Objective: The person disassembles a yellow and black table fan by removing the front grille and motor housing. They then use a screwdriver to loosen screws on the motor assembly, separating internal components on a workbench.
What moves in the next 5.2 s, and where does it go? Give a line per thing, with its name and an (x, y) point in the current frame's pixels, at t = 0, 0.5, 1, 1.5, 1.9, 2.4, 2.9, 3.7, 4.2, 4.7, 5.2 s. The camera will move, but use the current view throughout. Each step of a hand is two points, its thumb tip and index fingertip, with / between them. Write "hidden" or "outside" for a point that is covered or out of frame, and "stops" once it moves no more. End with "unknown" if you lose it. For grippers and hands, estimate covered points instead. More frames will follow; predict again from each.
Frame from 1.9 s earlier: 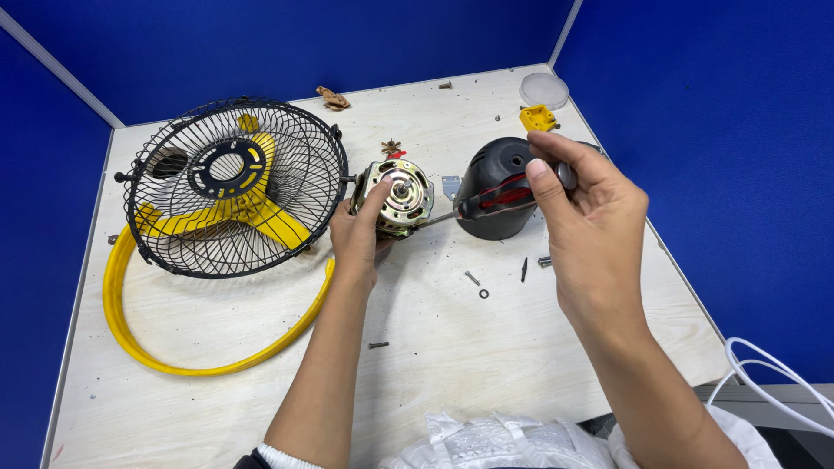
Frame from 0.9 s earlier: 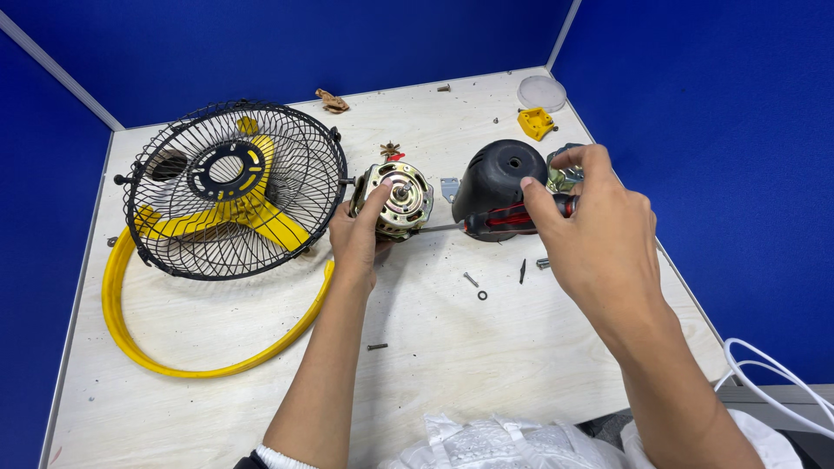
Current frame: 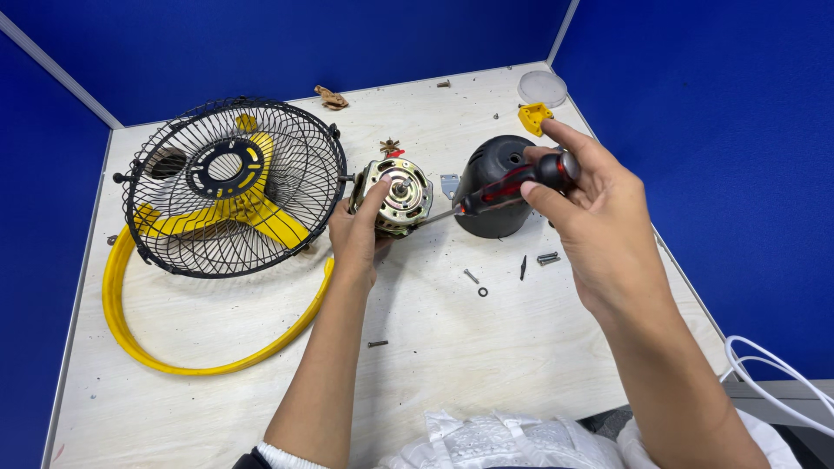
brass-coloured fan motor: (394, 197) (395, 194) (377, 189) (383, 205) (384, 207) stops
red and black screwdriver: (495, 195) (486, 183) (533, 166) (455, 284) (448, 279) (438, 294) (445, 293) (447, 287) (451, 281) (453, 275) (447, 282)
left hand: (387, 181)/(378, 196) (389, 179)/(380, 195) (350, 167)/(368, 183) (344, 192)/(378, 196) (348, 195)/(381, 201) stops
right hand: (524, 188)/(544, 125) (501, 113)/(522, 94) (535, 94)/(539, 100) (408, 267)/(409, 209) (406, 273)/(412, 207) (409, 286)/(417, 212) (410, 279)/(411, 224) (416, 274)/(413, 226) (414, 267)/(408, 230) (417, 264)/(416, 229) (415, 271)/(417, 217)

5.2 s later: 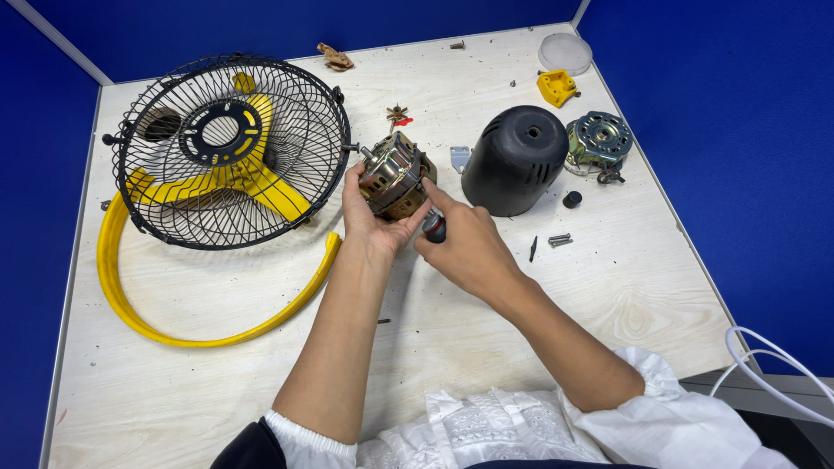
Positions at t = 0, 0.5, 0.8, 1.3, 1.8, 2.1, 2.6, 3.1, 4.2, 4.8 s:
red and black screwdriver: (456, 253) (459, 253) (456, 252) (461, 246) (461, 244) (464, 243) (460, 247) (467, 236) stops
right hand: (424, 240)/(427, 183) (422, 234)/(420, 195) (417, 233)/(425, 190) (418, 224)/(425, 189) (424, 228)/(430, 185) (423, 224)/(429, 182) (421, 230)/(429, 180) (426, 216)/(429, 175) stops

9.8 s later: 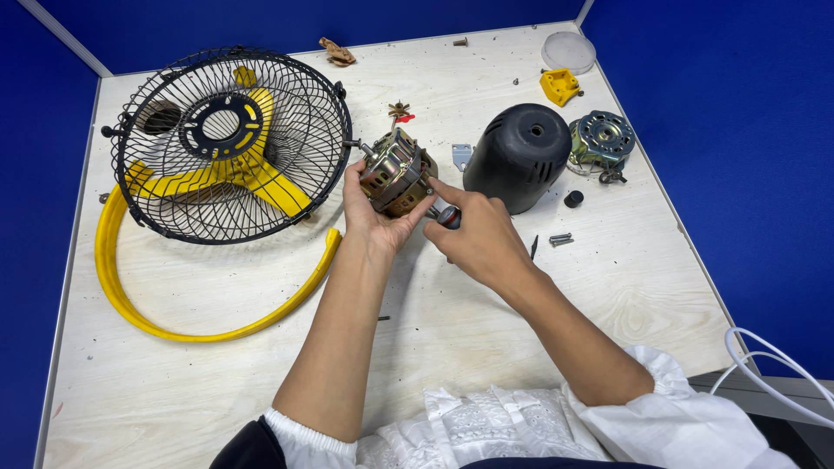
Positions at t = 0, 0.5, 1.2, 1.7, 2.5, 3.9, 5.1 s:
brass-coloured fan motor: (397, 173) (398, 174) (400, 174) (399, 170) (397, 158) (398, 157) (408, 158)
red and black screwdriver: (472, 244) (499, 238) (506, 235) (526, 262) (498, 237) (472, 256) (473, 267)
left hand: (359, 162)/(397, 161) (359, 162)/(395, 165) (363, 163)/(400, 164) (365, 155)/(398, 159) (373, 137)/(397, 149) (377, 140)/(398, 154) (391, 141)/(410, 156)
right hand: (430, 229)/(433, 178) (435, 203)/(446, 193) (441, 204)/(457, 185) (462, 238)/(467, 222) (452, 205)/(463, 200) (435, 176)/(442, 183) (441, 185)/(443, 196)

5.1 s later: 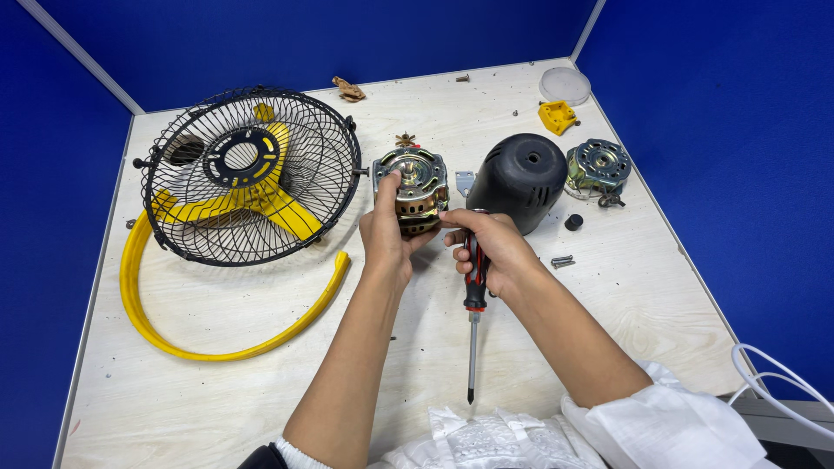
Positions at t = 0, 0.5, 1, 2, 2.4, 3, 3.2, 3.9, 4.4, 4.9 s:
brass-coloured fan motor: (412, 189) (409, 188) (422, 190) (443, 197) (439, 196) (410, 187) (412, 191) (409, 191) stops
red and black screwdriver: (476, 293) (469, 286) (478, 291) (506, 290) (502, 290) (511, 296) (502, 277) (571, 304) (549, 311) (544, 312)
long silver bolt: hidden hidden (454, 212) (473, 222) (470, 221) (482, 239) (485, 245) (499, 264) (482, 272) (476, 264)
left hand: (395, 174)/(414, 187) (393, 175)/(412, 188) (409, 178)/(428, 193) (442, 187)/(420, 205) (435, 184)/(419, 202) (398, 178)/(412, 191) (399, 180)/(413, 193) (396, 184)/(406, 195) (391, 186)/(405, 197) (392, 189)/(404, 197)
right hand: (443, 214)/(445, 225) (450, 189)/(445, 218) (461, 208)/(458, 217) (480, 218)/(477, 225) (475, 216)/(473, 224) (478, 223)/(478, 224) (459, 204)/(463, 206) (499, 255)/(510, 256) (489, 265)/(499, 276) (484, 260)/(495, 271)

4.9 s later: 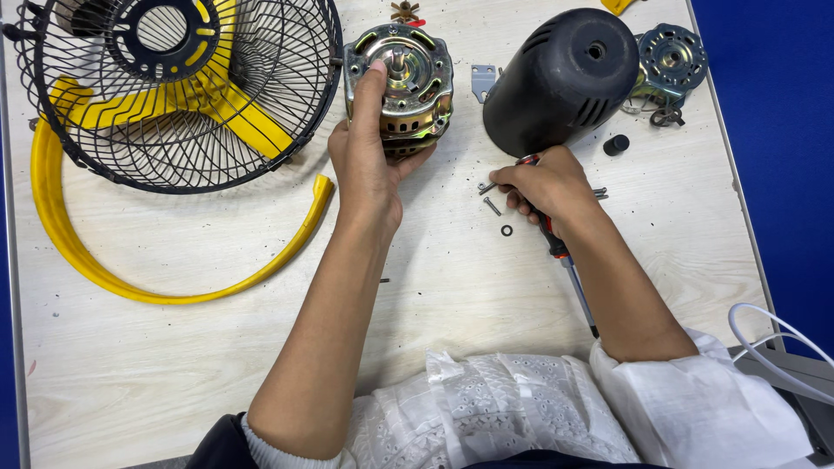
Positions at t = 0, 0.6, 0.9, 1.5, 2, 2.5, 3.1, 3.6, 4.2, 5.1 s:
brass-coloured fan motor: (400, 87) (395, 88) (398, 87) (392, 88) (393, 71) (398, 56) (394, 51) stops
red and black screwdriver: (558, 244) (514, 221) (503, 190) (507, 151) (526, 96) outside outside outside (512, 0) outside
left hand: (381, 79)/(398, 91) (369, 75)/(397, 84) (355, 76)/(384, 88) (343, 67)/(367, 92) (364, 66)/(382, 74) (377, 51)/(377, 68) (373, 46)/(379, 62) (374, 45)/(380, 63) (376, 45)/(379, 65) (368, 40)/(380, 55)
right hand: (494, 179)/(506, 193) (444, 105)/(450, 132) (424, 78)/(437, 105) (423, 54)/(430, 69) outside outside outside outside outside outside

